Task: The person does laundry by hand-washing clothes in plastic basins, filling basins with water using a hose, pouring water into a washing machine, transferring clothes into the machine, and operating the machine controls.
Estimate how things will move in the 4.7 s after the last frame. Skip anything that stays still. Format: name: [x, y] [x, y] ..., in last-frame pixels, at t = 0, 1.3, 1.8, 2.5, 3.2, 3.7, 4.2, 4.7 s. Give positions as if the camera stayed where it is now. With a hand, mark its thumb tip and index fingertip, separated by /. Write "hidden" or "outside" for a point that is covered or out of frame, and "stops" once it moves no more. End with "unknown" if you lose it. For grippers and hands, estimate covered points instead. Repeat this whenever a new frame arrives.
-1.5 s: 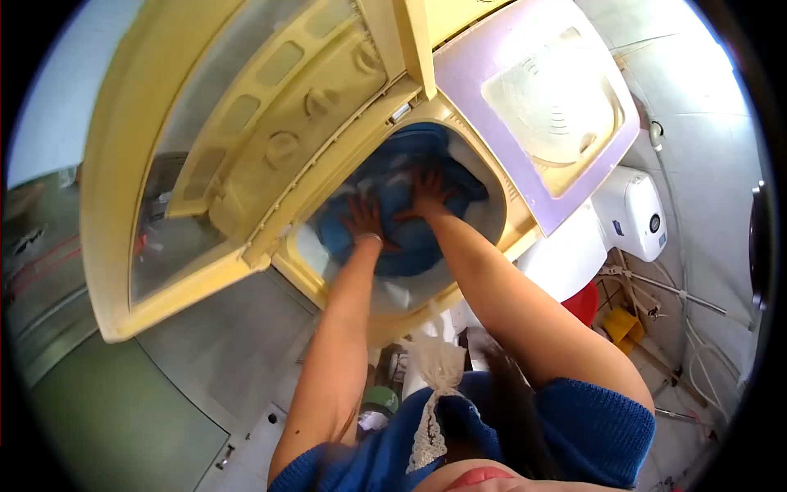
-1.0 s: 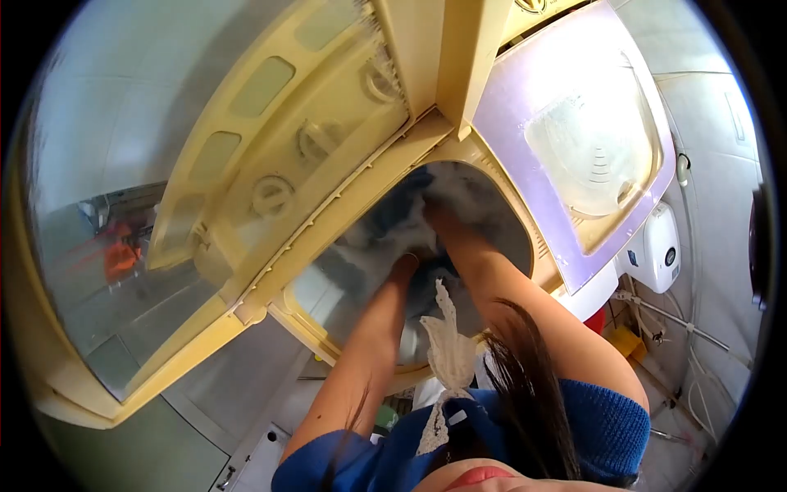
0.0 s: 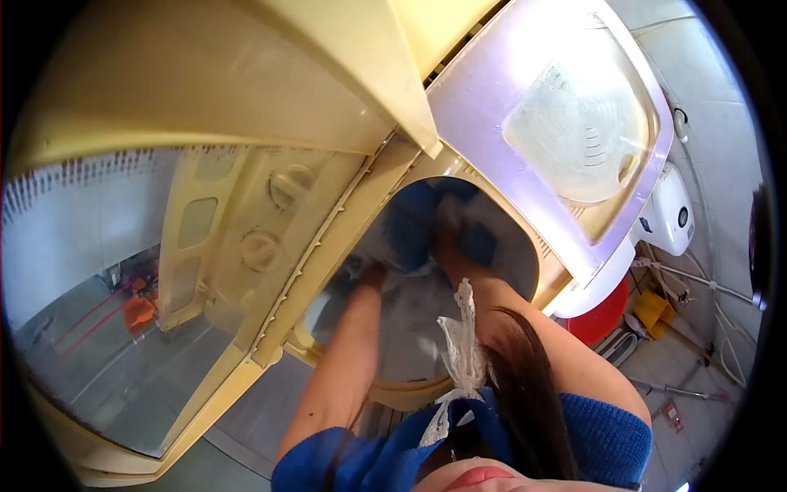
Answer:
blue laundry garment: [418, 228] [388, 243] [414, 257] [408, 256] [407, 270] [418, 259] [420, 260] [414, 243]
left hand: [397, 277]/[380, 253] [426, 278]/[412, 252] [374, 246]/[362, 208] [376, 261]/[370, 247] [430, 316]/[432, 309] [389, 287]/[364, 224] [394, 282]/[384, 235] [387, 250]/[384, 239]
right hand: [437, 229]/[437, 206] [411, 222]/[418, 200] [433, 260]/[447, 245] [432, 240]/[437, 235] [382, 233]/[379, 214] [421, 281]/[426, 273] [422, 266]/[455, 216] [410, 255]/[428, 231]

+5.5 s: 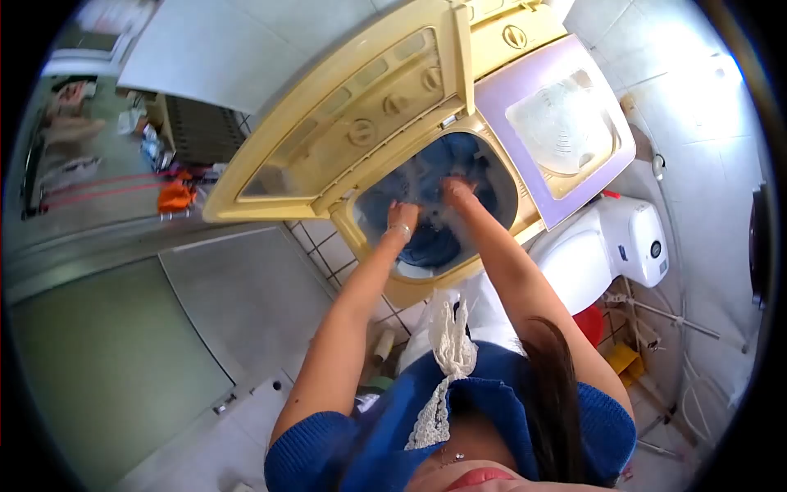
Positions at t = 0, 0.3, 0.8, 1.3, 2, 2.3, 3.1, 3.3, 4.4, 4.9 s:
washing machine wash tub lid with window: [344, 117] [344, 117] [336, 139] [415, 237] [433, 207] stops
left hand: [418, 214]/[417, 213] [415, 212]/[415, 210] [307, 187]/[253, 176] [420, 324]/[411, 323] [397, 306]/[377, 305] [346, 350]/[337, 354] [345, 344]/[342, 344] [340, 342]/[339, 342] [343, 341]/[341, 338] [355, 340]/[352, 342]
right hand: [443, 189]/[445, 184] [451, 203]/[451, 199] [440, 187]/[439, 173] [527, 108]/[531, 114] [347, 130]/[359, 135] [364, 133]/[357, 124] [367, 136]/[372, 120] [353, 112]/[371, 95] [410, 79]/[414, 88] [591, 260]/[574, 278]

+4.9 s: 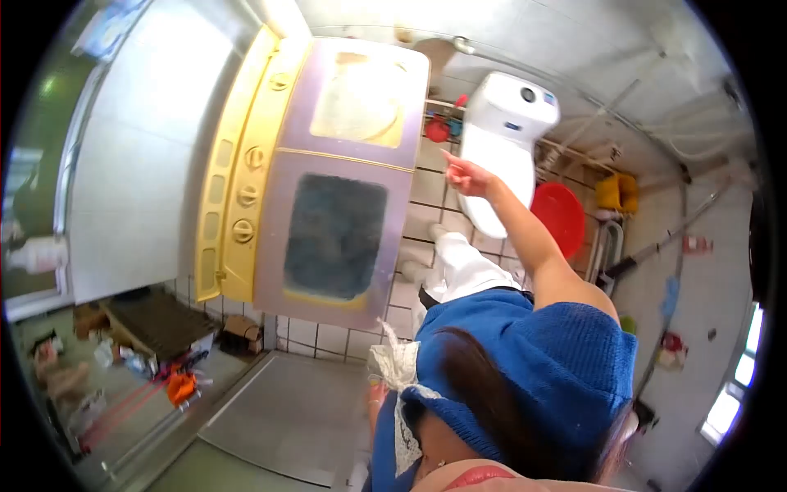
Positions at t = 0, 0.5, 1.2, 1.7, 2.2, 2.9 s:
white toilet lid: [498, 178] [498, 178] [498, 178] [498, 178] [498, 178] [511, 154]
left hand: [383, 379]/[384, 383] [376, 359]/[377, 363] [432, 337]/[430, 338] [485, 236]/[472, 232] [462, 215]/[460, 215] [500, 142]/[502, 144]
right hand: [450, 153]/[451, 176] [585, 292]/[583, 291] [602, 332]/[597, 333] [579, 360]/[575, 363] [557, 326]/[554, 325] [530, 355]/[524, 357]

